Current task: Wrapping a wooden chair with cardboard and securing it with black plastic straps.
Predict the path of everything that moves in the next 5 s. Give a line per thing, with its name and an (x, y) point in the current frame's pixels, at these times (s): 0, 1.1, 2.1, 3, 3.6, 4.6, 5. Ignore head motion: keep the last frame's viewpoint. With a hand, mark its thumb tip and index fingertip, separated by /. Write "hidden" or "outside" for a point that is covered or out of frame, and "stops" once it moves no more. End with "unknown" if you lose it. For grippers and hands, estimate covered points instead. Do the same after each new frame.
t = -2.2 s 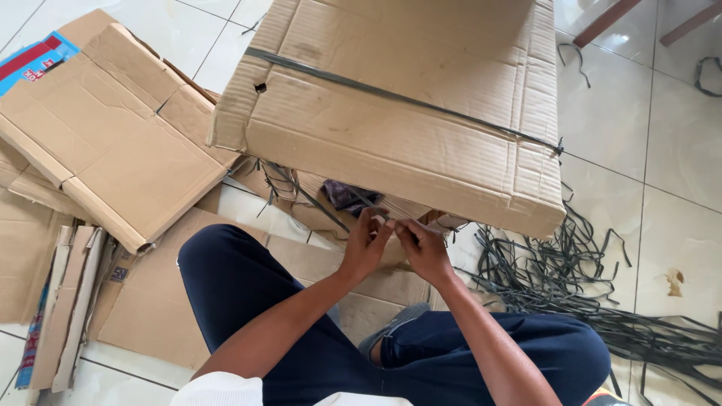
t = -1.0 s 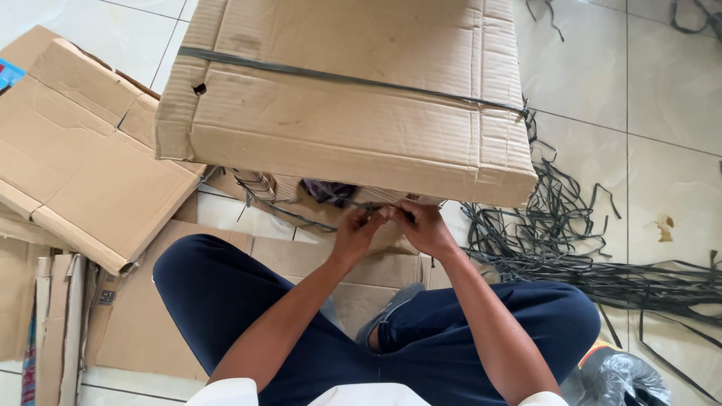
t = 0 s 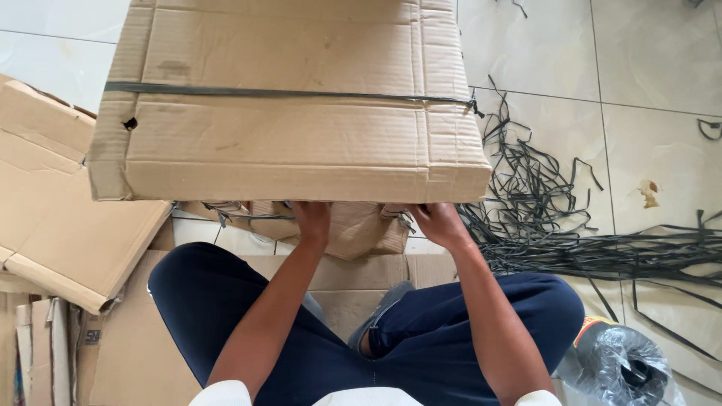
black plastic strap: (269, 217) (295, 214) (291, 226) (178, 246) (98, 98) (257, 56) (278, 46)
left hand: (316, 190)/(315, 180) (369, 173)/(366, 162) (352, 176)/(349, 165) (174, 214)/(171, 211) (76, 23)/(77, 10) (421, 54)/(425, 49) (461, 62)/(468, 56)
right hand: (406, 202)/(403, 198) (452, 162)/(436, 151) (465, 158)/(447, 144) (460, 74)/(463, 71) (452, 76)/(452, 69) (450, 74)/(450, 67) (468, 74)/(465, 66)

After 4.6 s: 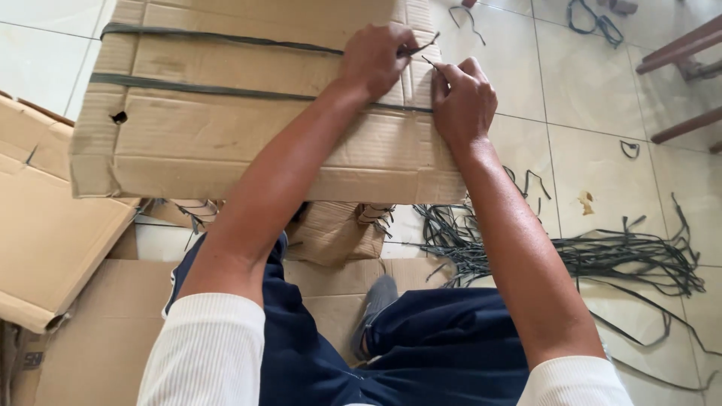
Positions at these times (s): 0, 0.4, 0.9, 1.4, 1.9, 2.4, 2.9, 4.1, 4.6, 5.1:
black plastic strap: (248, 41) (270, 32) (273, 41) (265, 50) (266, 50) (255, 38) (259, 53) (261, 34) (271, 40) (267, 42)
left hand: (410, 53)/(414, 48) (447, 62)/(453, 57) (453, 65)/(457, 50) (451, 67)/(455, 37) (449, 66)/(446, 66) (394, 68)/(391, 60) (81, 28)/(74, 30) (371, 53)/(378, 36) (431, 67)/(433, 63) (431, 61)/(433, 54)
right hand: (437, 72)/(437, 66) (453, 74)/(451, 66) (469, 67)/(467, 62) (459, 58)/(458, 47) (466, 59)/(462, 53) (433, 71)/(430, 60) (427, 75)/(424, 65) (447, 55)/(445, 49) (450, 55)/(448, 46) (443, 62)/(444, 67)

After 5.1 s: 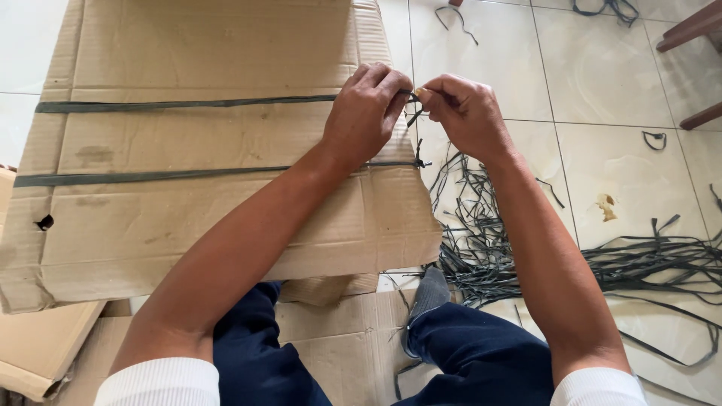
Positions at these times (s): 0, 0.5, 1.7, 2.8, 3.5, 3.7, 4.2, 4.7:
left hand: (406, 95)/(408, 87) (416, 113)/(426, 101) (408, 90)/(397, 87) (412, 116)/(408, 109) (412, 112)/(405, 108) (411, 111)/(402, 107) (411, 110)/(399, 102) (412, 109)/(406, 105)
right hand: (420, 93)/(423, 96) (427, 90)/(421, 104) (394, 122)/(394, 114) (407, 118)/(407, 114) (412, 123)/(407, 146) (414, 118)/(405, 131) (422, 117)/(424, 112) (420, 114)/(419, 108)

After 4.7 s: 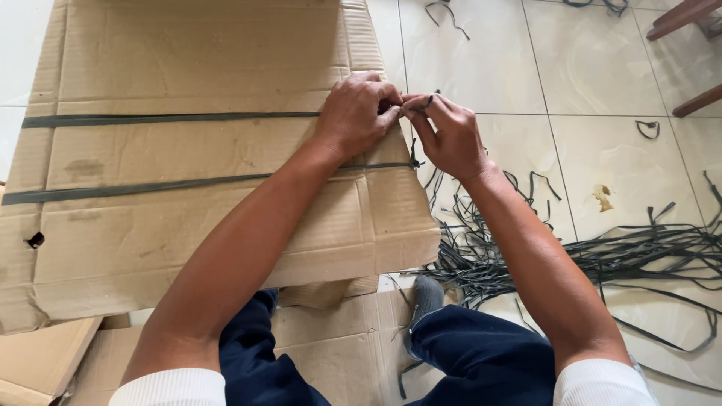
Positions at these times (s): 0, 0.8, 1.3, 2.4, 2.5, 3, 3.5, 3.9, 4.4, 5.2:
black plastic strap: (211, 116) (210, 116) (212, 117) (218, 115) (219, 115) (222, 115) (222, 116) (213, 112) (220, 116) (298, 223)
left hand: (401, 107)/(395, 103) (391, 109)/(389, 104) (392, 109)/(391, 105) (390, 108)/(387, 104) (390, 109)/(386, 104) (402, 112)/(393, 107) (399, 109)/(389, 106) (412, 100)/(398, 97) (414, 100)/(397, 104) (521, 252)/(503, 242)
right hand: (409, 112)/(408, 106) (402, 111)/(399, 110) (405, 110)/(401, 120) (406, 128)/(406, 127) (406, 130)/(405, 127) (408, 133)/(405, 124) (415, 138)/(406, 126) (412, 149)/(401, 127) (418, 162)/(414, 151) (460, 226)/(459, 213)

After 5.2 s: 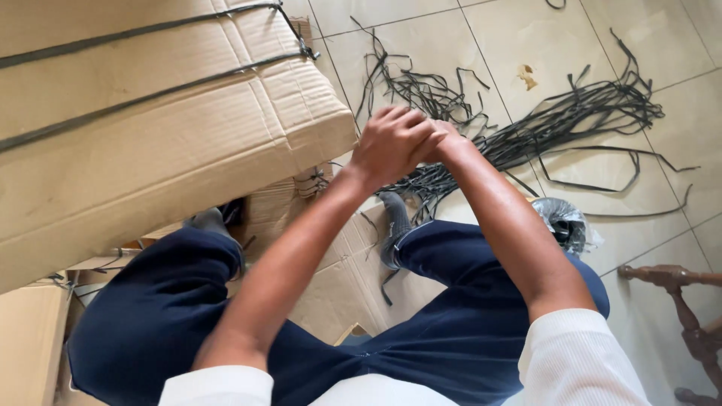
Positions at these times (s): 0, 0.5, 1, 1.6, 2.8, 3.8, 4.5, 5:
black plastic strap: hidden (386, 193) (409, 204) (387, 203) (339, 234) (75, 268) (52, 278) (154, 232)
left hand: (442, 137)/(427, 135) (360, 210)/(359, 216) (347, 225)/(346, 231) (345, 224)/(342, 226) (227, 219)/(237, 227) (8, 282)/(18, 279) outside (22, 315)/(70, 310)
right hand: (402, 145)/(399, 133) (417, 195)/(416, 189) (393, 224)/(393, 211) (380, 211)/(383, 209) (253, 235)/(260, 235) (153, 213)/(178, 190) (137, 229)/(140, 229) (215, 222)/(223, 224)

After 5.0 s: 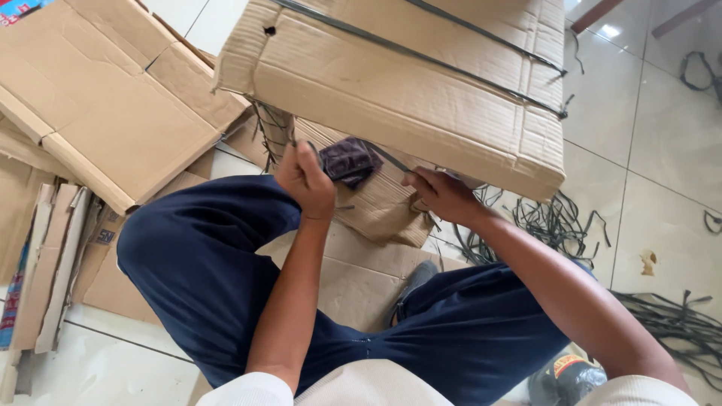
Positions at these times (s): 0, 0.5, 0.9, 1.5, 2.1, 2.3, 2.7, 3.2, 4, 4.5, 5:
black plastic strap: (384, 156) (321, 148) (316, 156) (394, 175) (295, 163) (296, 166) (349, 216) (333, 194) (274, 202) (192, 72) outside
left hand: (295, 144)/(307, 162) (447, 216)/(444, 228) (425, 198)/(431, 196) (426, 192)/(432, 190) (413, 177)/(415, 176) (426, 189)/(429, 186) (418, 174)/(415, 165) (429, 166)/(428, 153) (289, 178)/(289, 176) outside outside
right hand: (411, 180)/(407, 185) (442, 190)/(443, 194) (439, 217)/(439, 216) (447, 207)/(453, 209) (457, 201)/(456, 202) (456, 206)/(453, 199) (512, 171)/(498, 178) (503, 155)/(488, 151) (569, 135)/(567, 134) (564, 100)/(561, 97) (560, 89)/(556, 87)

